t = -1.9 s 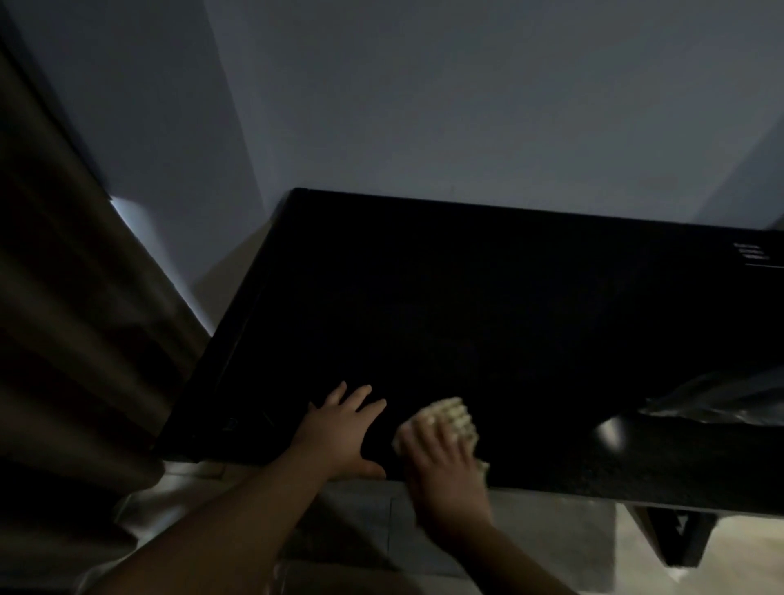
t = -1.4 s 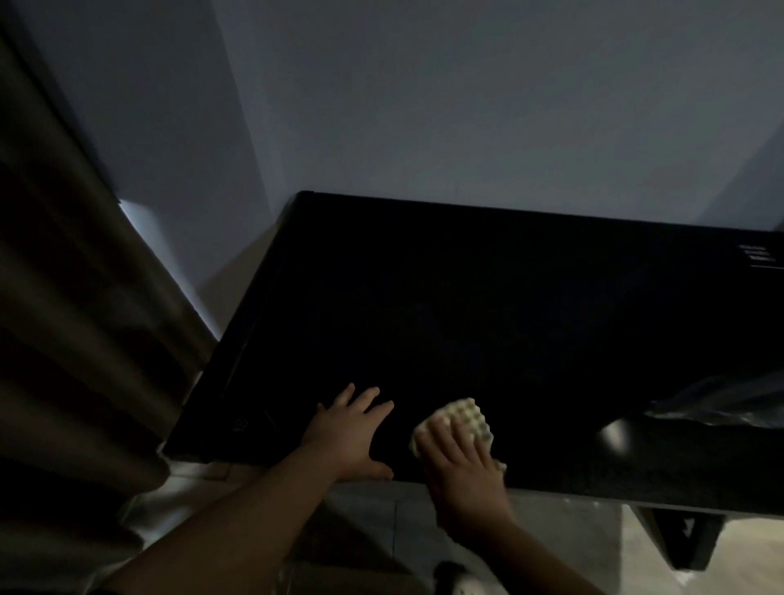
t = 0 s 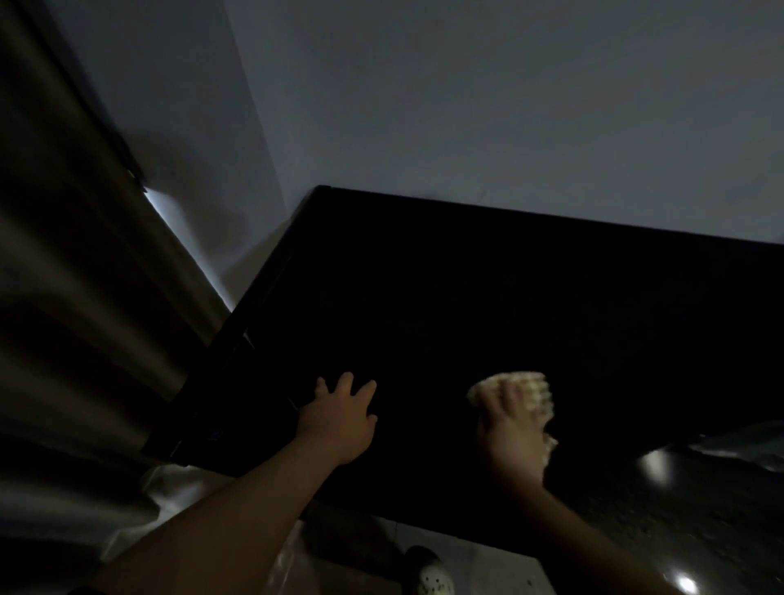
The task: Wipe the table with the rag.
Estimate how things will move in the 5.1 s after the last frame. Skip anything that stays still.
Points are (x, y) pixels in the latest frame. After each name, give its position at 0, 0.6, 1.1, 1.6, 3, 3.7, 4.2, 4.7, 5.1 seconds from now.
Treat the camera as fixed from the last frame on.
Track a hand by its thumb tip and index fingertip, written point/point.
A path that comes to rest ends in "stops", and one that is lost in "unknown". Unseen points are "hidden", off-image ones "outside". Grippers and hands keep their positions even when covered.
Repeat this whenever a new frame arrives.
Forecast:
checkered rag: (519, 397) (452, 380) (512, 357) (535, 368) (267, 430) (208, 362) (363, 372) (455, 402) (391, 384)
left hand: (378, 409)/(374, 373) (375, 396)/(372, 371) (374, 385)/(373, 360) (370, 389)/(371, 363) (208, 463)/(194, 379) (155, 413)/(168, 406) (202, 396)/(214, 368) (282, 402)/(293, 363) (289, 378)/(309, 349)
right hand: (477, 410)/(470, 390) (424, 416)/(419, 395) (491, 362)/(490, 340) (508, 369)/(513, 341) (257, 475)/(262, 438) (165, 388)/(194, 355) (330, 378)/(349, 354) (424, 403)/(444, 375) (370, 410)/(377, 376)

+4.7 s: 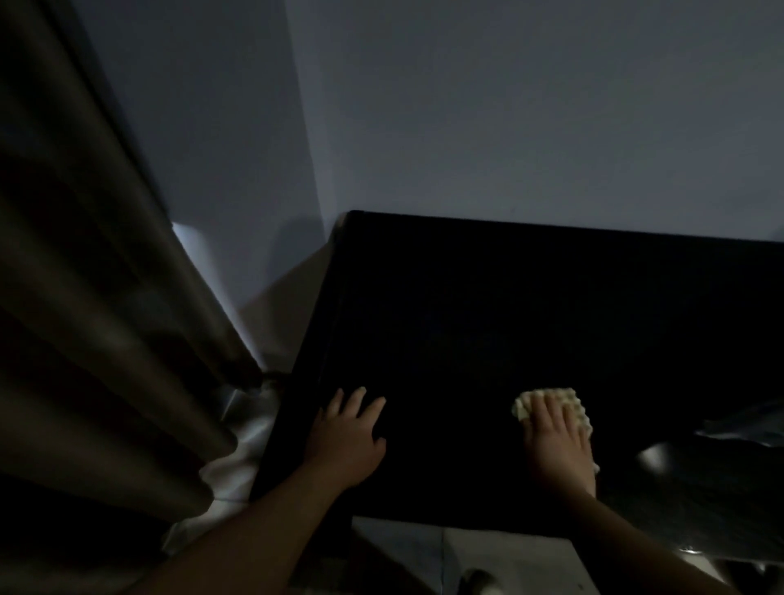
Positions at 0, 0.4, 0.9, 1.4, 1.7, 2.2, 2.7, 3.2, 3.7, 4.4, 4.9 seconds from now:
checkered rag: (555, 411) (485, 400) (477, 376) (441, 369) (498, 327) (442, 342) (416, 336) (424, 322) (414, 329) (352, 317) (354, 302)
left hand: (385, 430)/(383, 389) (388, 404)/(394, 373) (405, 369)/(403, 343) (396, 363)/(399, 335) (394, 357)/(401, 336) (340, 342)/(328, 320) (325, 346)/(324, 328) (327, 337)/(330, 340) (341, 323)/(343, 315) (370, 318)/(357, 299) (373, 294)/(358, 281)
right hand: (526, 415)/(534, 386) (471, 429)/(465, 394) (469, 398)/(464, 380) (444, 402)/(428, 379) (479, 332)/(476, 320) (425, 361)/(422, 346) (393, 355)/(391, 345) (401, 336)/(403, 325) (395, 332)/(394, 317) (455, 340)/(450, 316) (441, 324)/(438, 304)

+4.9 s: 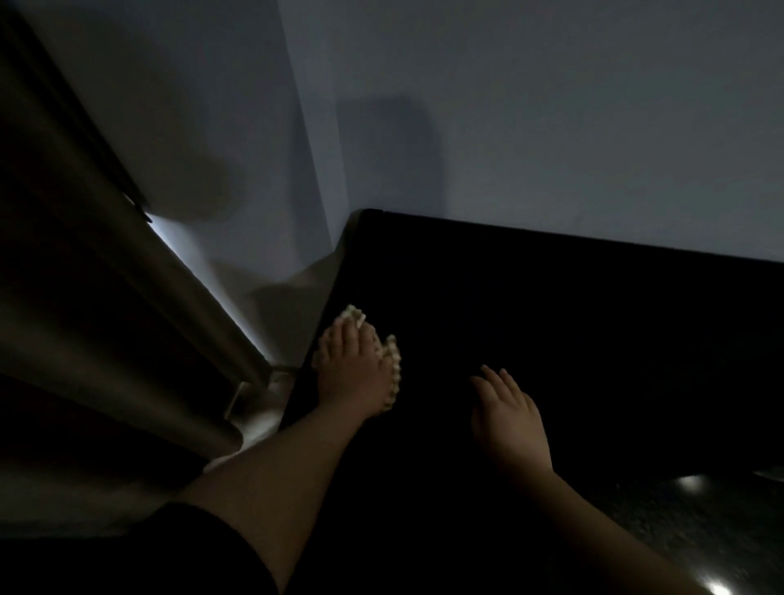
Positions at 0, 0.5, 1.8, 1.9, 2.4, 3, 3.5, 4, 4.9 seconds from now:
checkered rag: (360, 347) (394, 337) (388, 240) (388, 229) (373, 273) (332, 409) (283, 558) outside outside
left hand: (385, 342)/(369, 316) (421, 334)/(400, 321) (404, 235)/(393, 215) (401, 224)/(392, 207) (385, 270)/(374, 245) (353, 409)/(337, 371) (296, 578)/(290, 488) outside outside
right hand: (472, 397)/(470, 362) (505, 382)/(511, 349) (450, 255)/(451, 239) (449, 253)/(451, 247) (436, 281)/(446, 254) (415, 410)/(415, 369) (391, 577)/(396, 506) outside outside

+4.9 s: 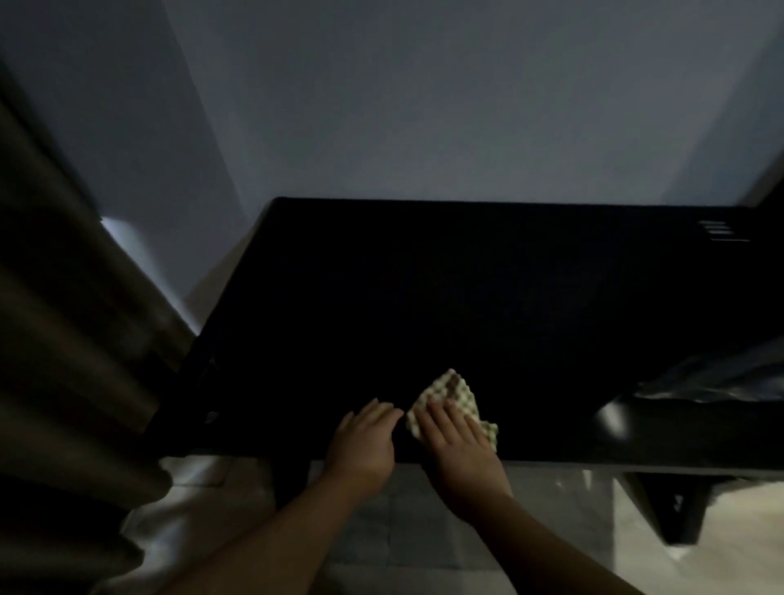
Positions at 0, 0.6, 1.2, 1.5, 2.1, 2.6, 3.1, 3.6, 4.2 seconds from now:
checkered rag: (451, 405) (663, 422) (721, 366) (737, 337) outside outside (763, 437) outside outside
left hand: (388, 420)/(402, 391) (567, 418)/(564, 390) (655, 356)/(652, 341) (677, 327)/(679, 312) outside/(770, 325) outside (757, 446)/(724, 413) outside outside
right hand: (421, 474)/(419, 439) (650, 439)/(619, 400) (700, 376)/(686, 344) (717, 345)/(705, 318) outside outside outside/(743, 438) outside outside

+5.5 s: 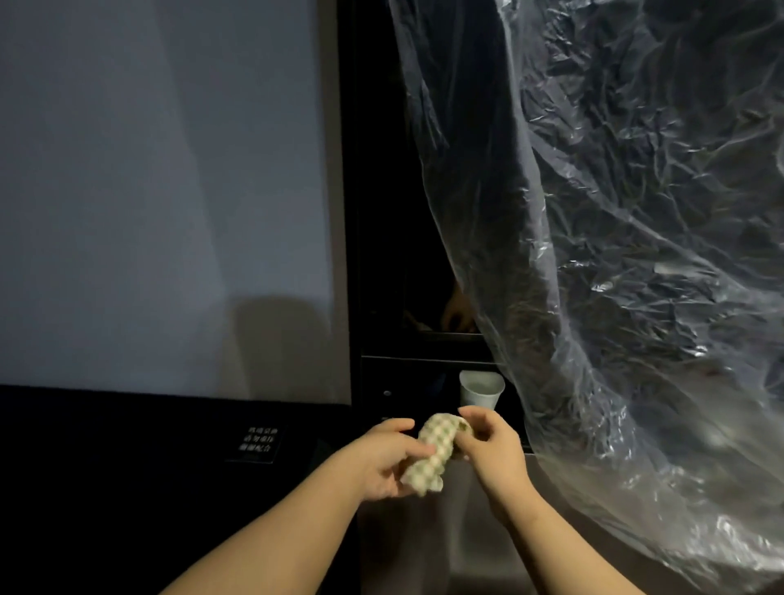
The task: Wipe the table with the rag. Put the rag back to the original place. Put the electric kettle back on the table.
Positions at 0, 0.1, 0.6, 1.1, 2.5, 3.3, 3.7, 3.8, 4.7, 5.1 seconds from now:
checkered rag: (435, 451) (436, 442) (420, 405) (413, 410) stops
left hand: (433, 453)/(424, 426) (440, 446)/(436, 421) (409, 390)/(399, 379) (400, 422)/(401, 416) outside outside outside outside outside outside
right hand: (452, 436)/(453, 416) (449, 425)/(453, 404) (447, 414)/(445, 403) (430, 431)/(428, 423) outside outside outside outside outside outside

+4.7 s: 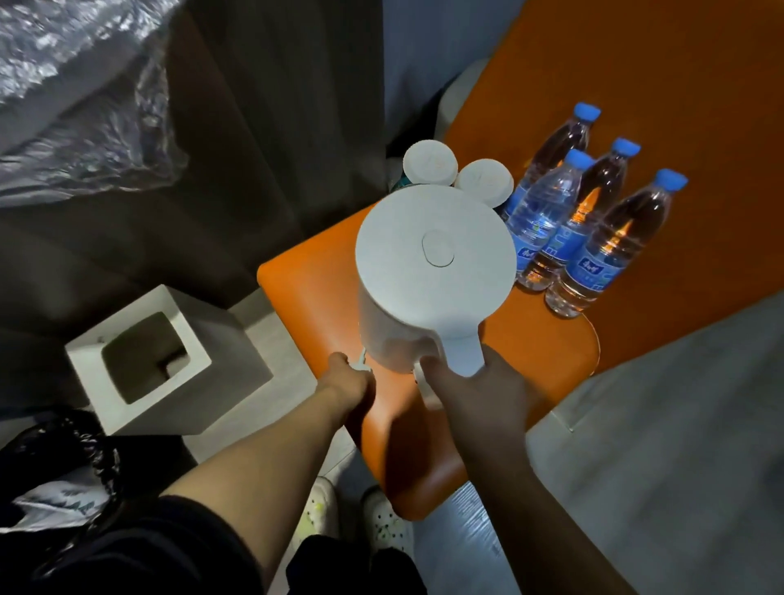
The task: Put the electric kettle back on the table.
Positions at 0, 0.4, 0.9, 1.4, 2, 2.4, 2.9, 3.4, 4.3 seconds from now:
white electric kettle: (431, 285) (426, 283) (244, 238) outside hidden hidden hidden hidden hidden
round white kettle base with plug: hidden (380, 371) (180, 412) outside hidden hidden hidden hidden hidden
left hand: (369, 370)/(346, 359) (352, 395)/(349, 392) (168, 452)/(159, 450) outside unknown
right hand: (426, 347)/(446, 354) (422, 360)/(436, 370) (221, 375)/(221, 380) unknown

